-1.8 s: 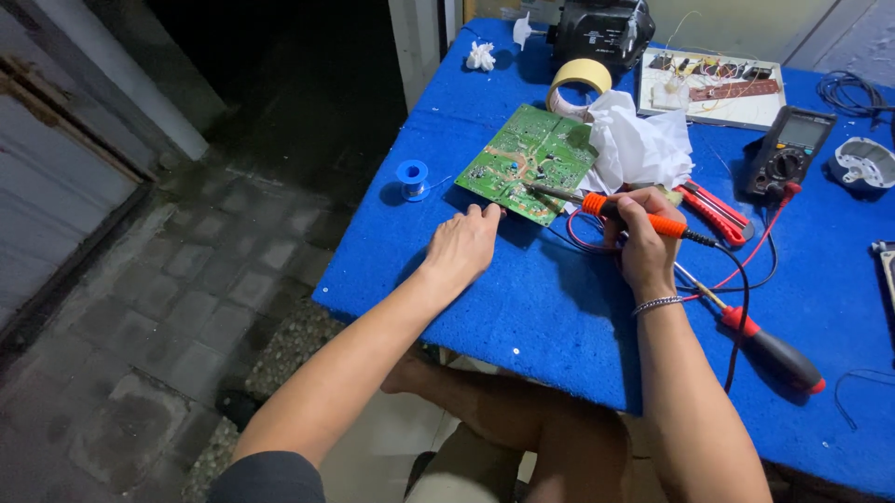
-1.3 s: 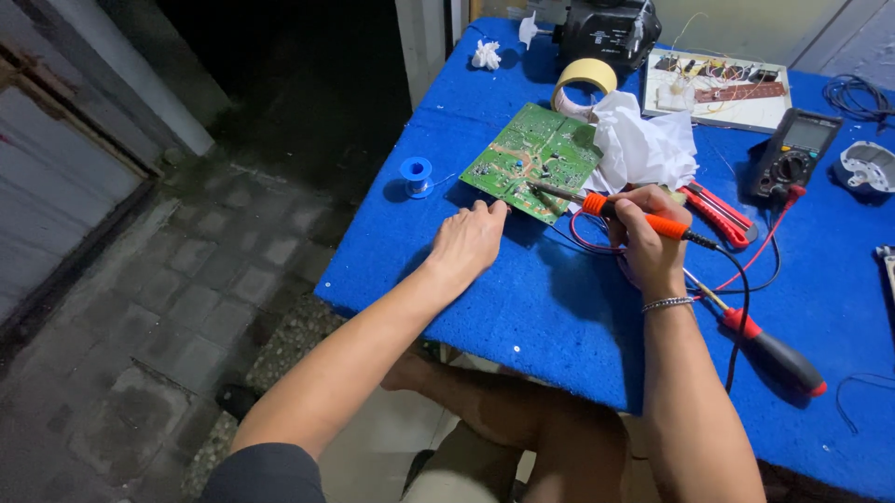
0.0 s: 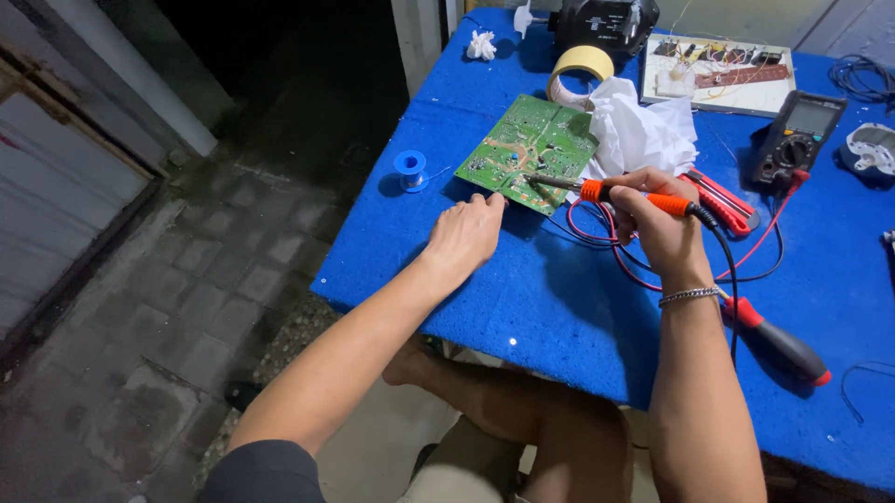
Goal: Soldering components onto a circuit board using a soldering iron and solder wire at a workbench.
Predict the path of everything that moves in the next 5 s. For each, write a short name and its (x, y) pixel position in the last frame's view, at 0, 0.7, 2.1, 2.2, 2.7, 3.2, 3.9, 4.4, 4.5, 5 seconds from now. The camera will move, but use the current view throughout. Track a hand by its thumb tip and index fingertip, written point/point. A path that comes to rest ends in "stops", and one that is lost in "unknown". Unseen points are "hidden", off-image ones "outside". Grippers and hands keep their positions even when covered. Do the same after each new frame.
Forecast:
orange soldering iron: (621, 196) (624, 192) (614, 191) (614, 189) (608, 190) (559, 166) (622, 144) (628, 150) stops
green circuit board: (529, 154) (529, 154) (529, 154) (529, 154) (529, 154) (531, 143) (567, 127) (567, 134) stops
red-handled pliers: (503, 204) (505, 205) (501, 206) (501, 205) hidden hidden hidden hidden hidden (548, 211)
left hand: (485, 214)/(488, 214) (484, 215)/(488, 214) (491, 221)/(482, 216) (489, 218)/(483, 216) (485, 220)/(482, 230) (497, 190)/(494, 194) (559, 150)/(561, 158) (573, 184)/(551, 164) (581, 185)/(560, 164) (555, 218)/(552, 237)
right hand: (614, 192)/(608, 183) (618, 189)/(612, 179) (607, 187)/(601, 178) (606, 186)/(600, 177) (604, 188)/(598, 179) (538, 192)/(541, 152) (593, 158)/(615, 130) (602, 163)/(621, 132) stops

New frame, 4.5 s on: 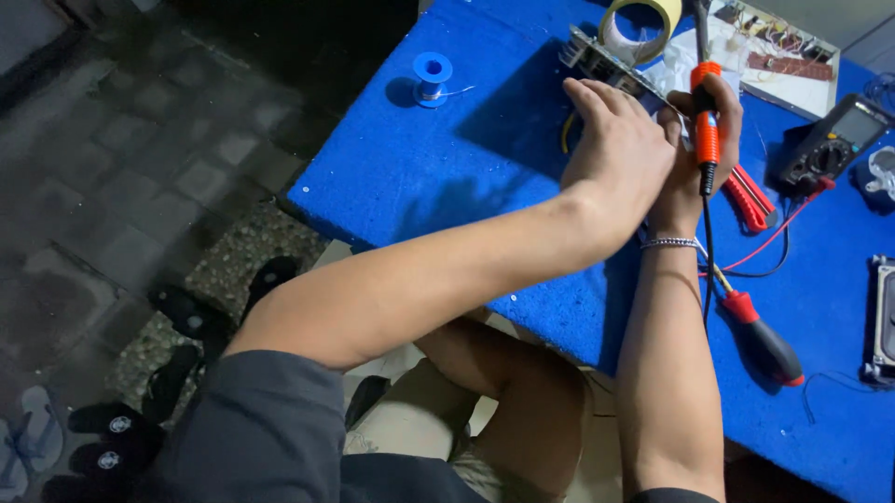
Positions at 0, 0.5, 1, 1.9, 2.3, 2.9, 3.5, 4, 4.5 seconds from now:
orange soldering iron: (706, 101) (711, 103) (711, 104) (694, 110) (658, 122) (687, 142) (681, 145) stops
green circuit board: (624, 70) (630, 73) (628, 70) (612, 76) (575, 93) (585, 86) stops
red-handled pliers: hidden (590, 156) (589, 139) (574, 130) (522, 149) (534, 128) (538, 123) stops
left hand: (642, 131)/(621, 102) (598, 164)/(583, 186) (599, 151)/(579, 157) (572, 146)/(556, 138) (526, 161)/(507, 155) (534, 136)/(513, 140) stops
right hand: (672, 111)/(712, 79) (677, 105)/(714, 77) (677, 109)/(713, 75) (644, 113)/(695, 79) (620, 139)/(645, 97) (699, 121)/(683, 126) (692, 127)/(678, 132) (694, 123)/(677, 136) (692, 127)/(676, 139)

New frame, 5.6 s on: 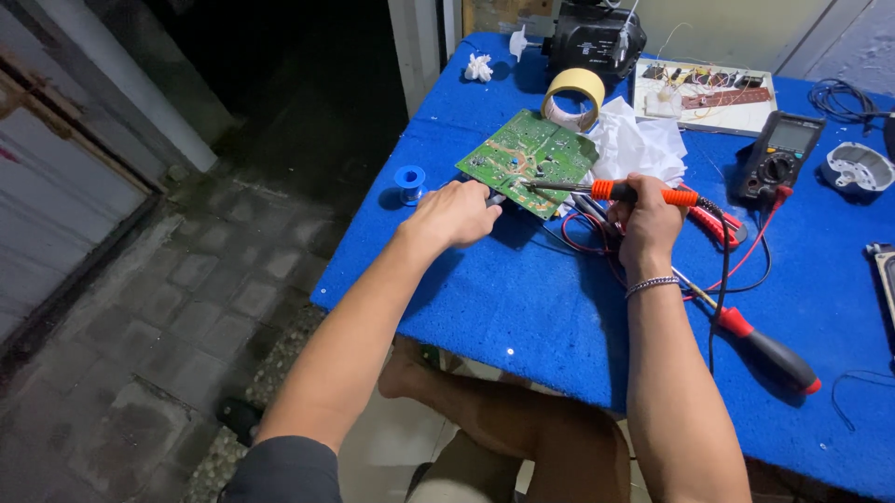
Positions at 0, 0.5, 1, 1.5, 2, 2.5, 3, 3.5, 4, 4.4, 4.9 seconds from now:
orange soldering iron: (625, 191) (627, 192) (626, 195) (626, 195) (621, 194) (620, 194) (622, 196) (623, 198) (617, 201) (619, 187) (593, 178)
left hand: (495, 209)/(484, 211) (496, 214)/(484, 211) (491, 212)/(485, 208) (487, 210)/(483, 206) (499, 227)/(481, 205) (500, 229)/(474, 197) (486, 220)/(476, 194) (476, 211)/(474, 198) (479, 209)/(474, 209) (497, 190)/(488, 190) (516, 192)/(513, 199)
right hand: (631, 175)/(620, 184) (631, 178)/(619, 186) (631, 180)/(622, 189) (631, 180)/(621, 189) (626, 178)/(616, 185) (624, 179)/(616, 187) (626, 180)/(616, 189) (630, 184)/(620, 192) (624, 182)/(614, 191) (612, 178)/(604, 167) (571, 193)/(582, 156)

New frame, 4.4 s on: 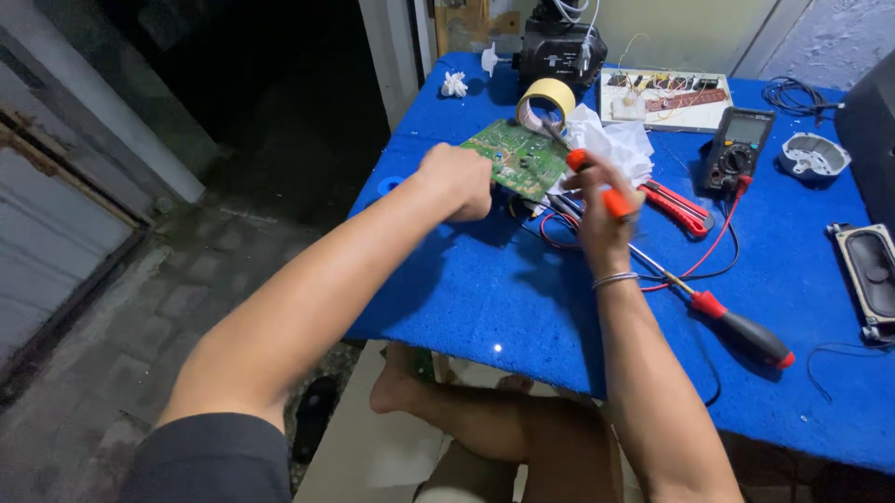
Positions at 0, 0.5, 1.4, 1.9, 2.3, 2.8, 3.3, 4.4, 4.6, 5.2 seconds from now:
orange soldering iron: (592, 177) (567, 171) (582, 166) (579, 165) (581, 165) (581, 164) (583, 166) (584, 167) (584, 166) (572, 177)
green circuit board: (515, 158) (518, 154) (529, 150) (527, 149) (529, 149) (530, 147) (529, 148) (533, 149) (532, 149) (522, 157)
red-handled pliers: hidden hidden (506, 211) (511, 208) (513, 206) (514, 202) (515, 211) (512, 198) (510, 197) (508, 187)
left hand: (479, 190)/(471, 191) (496, 190)/(494, 197) (510, 219)/(497, 223) (511, 214)/(503, 224) (509, 212)/(502, 226) (510, 208)/(505, 226) (503, 209)/(517, 223) (519, 213)/(502, 212) (508, 209)/(502, 210) (506, 207)/(488, 198)
right hand: (585, 170)/(576, 161) (548, 188)/(555, 151) (564, 173)/(571, 146) (561, 173)/(568, 145) (561, 171)/(570, 146) (561, 172)/(572, 146) (561, 171)/(572, 146) (562, 174)/(575, 148) (561, 174)/(574, 149) (546, 186)/(553, 158)

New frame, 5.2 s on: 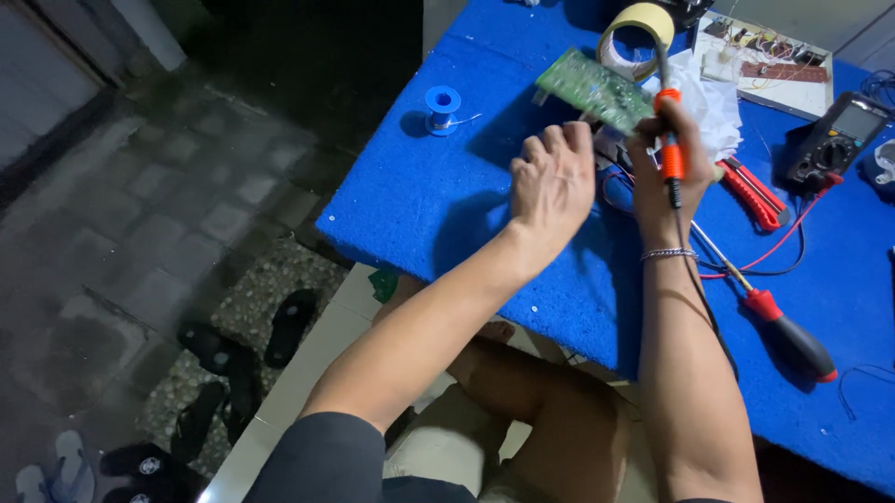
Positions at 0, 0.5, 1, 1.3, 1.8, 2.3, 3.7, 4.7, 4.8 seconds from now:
orange soldering iron: (670, 131) (670, 139) (699, 149) (688, 150) stops
green circuit board: (598, 95) (580, 105) stops
red-handled pliers: (593, 127) (562, 142) (539, 153) (539, 153) (539, 153) hidden hidden hidden hidden
left hand: (581, 152)/(566, 137) (550, 146)/(523, 147) (539, 160)/(514, 159) stops
right hand: (631, 137)/(658, 104) (642, 137)/(645, 115) (702, 133)/(688, 140) (686, 134)/(675, 142) (684, 137)/(673, 144) stops

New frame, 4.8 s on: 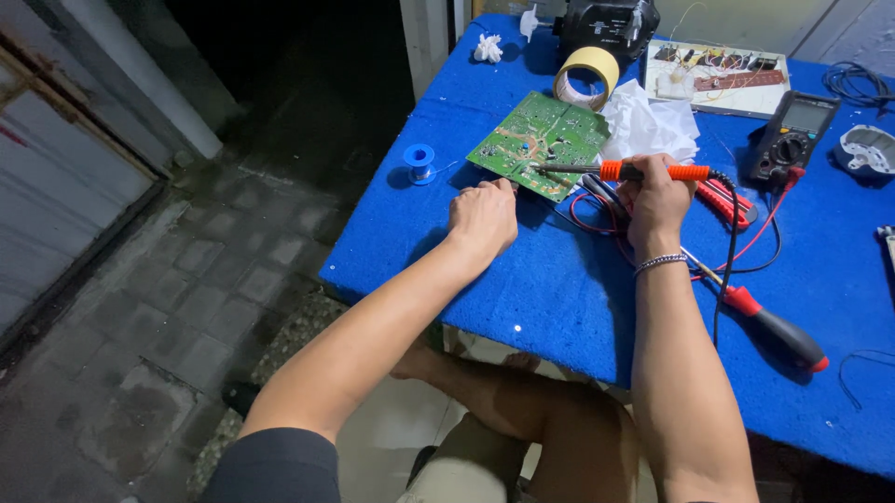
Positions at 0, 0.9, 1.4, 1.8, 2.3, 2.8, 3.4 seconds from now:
orange soldering iron: (635, 170) (630, 171) (567, 165) (595, 158) outside (859, 180) (854, 244)
red-handled pliers: hidden hidden (497, 206) (499, 224) (495, 227) (480, 228) (555, 281)
small dark electronic component: hidden hidden (511, 196) (521, 212) (521, 221) stops
left hand: (512, 192)/(492, 194) (492, 210)/(486, 216) (486, 215)/(470, 217) (477, 241)/(478, 221) (487, 253)/(488, 228) (475, 252)/(469, 222) (555, 307)/(537, 256)
right hand: (636, 156)/(631, 167) (631, 156)/(625, 164) (545, 188)/(550, 147) (576, 165)/(581, 136) outside outside/(868, 174) (565, 238)/(552, 227)

